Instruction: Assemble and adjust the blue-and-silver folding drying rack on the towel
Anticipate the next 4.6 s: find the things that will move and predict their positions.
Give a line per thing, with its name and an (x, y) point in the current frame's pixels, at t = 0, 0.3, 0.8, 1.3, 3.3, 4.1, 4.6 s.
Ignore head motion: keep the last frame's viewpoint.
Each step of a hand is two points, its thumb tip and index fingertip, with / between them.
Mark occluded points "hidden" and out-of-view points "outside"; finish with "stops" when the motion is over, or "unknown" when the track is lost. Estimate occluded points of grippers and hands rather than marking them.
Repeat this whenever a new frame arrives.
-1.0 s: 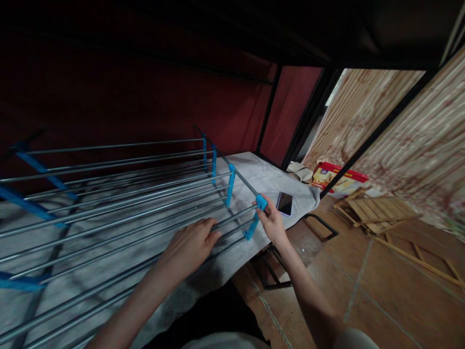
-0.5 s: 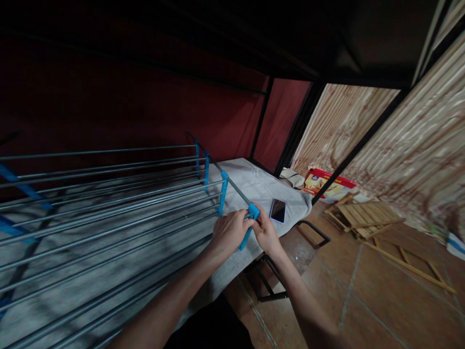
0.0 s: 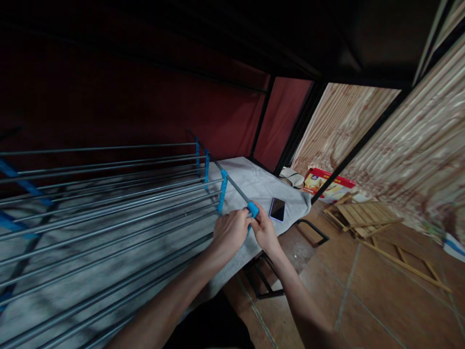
blue-and-silver drying rack: (116, 228) (114, 228) (115, 229) (110, 222) (118, 211) (133, 232) (112, 247)
left hand: (248, 220)/(247, 217) (246, 220)/(245, 218) (244, 221)/(245, 222) (240, 230)/(238, 219) (159, 201)/(162, 199) outside/(6, 191) unknown
right hand: (249, 220)/(249, 204) (247, 221)/(248, 204) (246, 221)/(247, 205) (253, 225)/(249, 205) (221, 180)/(218, 176) (225, 183)/(222, 177) (226, 184)/(222, 182)

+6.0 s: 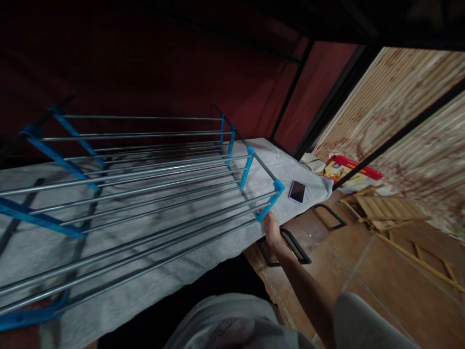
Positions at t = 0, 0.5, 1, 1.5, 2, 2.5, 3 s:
blue-and-silver drying rack: (156, 194) (157, 189) (164, 186) (166, 184) (166, 185) (166, 188) (169, 192)
right hand: (268, 210)/(259, 211) (261, 222)/(257, 214) (260, 225)/(257, 215) stops

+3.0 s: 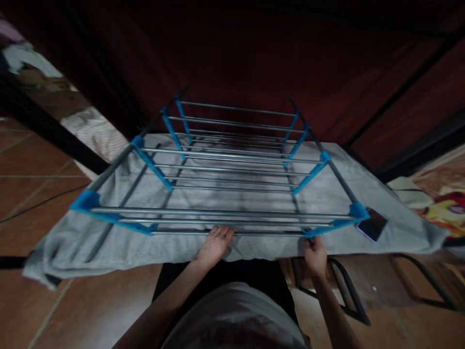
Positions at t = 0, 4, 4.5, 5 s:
left hand: (231, 238)/(234, 233) (246, 194)/(255, 191) (243, 193)/(247, 192) (242, 192)/(249, 192)
right hand: (306, 243)/(304, 232) (294, 191)/(293, 185) (294, 196)/(291, 193) (293, 189)/(291, 189)

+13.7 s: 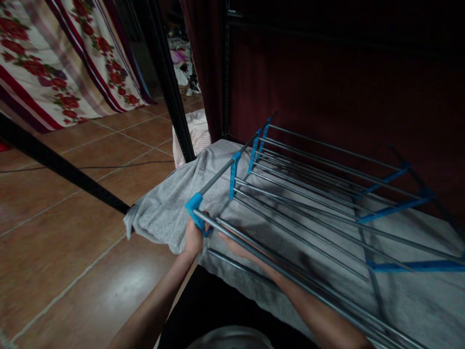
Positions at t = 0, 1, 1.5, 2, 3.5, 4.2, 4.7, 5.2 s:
blue-and-silver drying rack: (305, 218) (309, 219) (307, 216) (307, 210) stops
right hand: (215, 236)/(209, 232) (214, 237)/(210, 238) (211, 235)/(206, 231) (218, 279)/(215, 253) (279, 183)/(272, 181) (245, 170)/(242, 164) (244, 170)/(242, 170) (253, 182)/(246, 173)

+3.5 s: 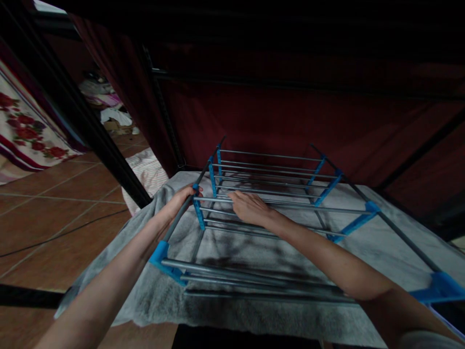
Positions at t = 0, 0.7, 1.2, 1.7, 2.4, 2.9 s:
left hand: (196, 192)/(201, 190) (200, 187)/(203, 189) (197, 183)/(204, 189) (183, 183)/(197, 188) (209, 226)/(207, 220) (210, 221)/(208, 221)
right hand: (236, 204)/(230, 204) (202, 202)/(199, 197) (202, 202)/(201, 202) (211, 211)/(202, 206) (235, 231)/(231, 224) (231, 228)/(228, 227)

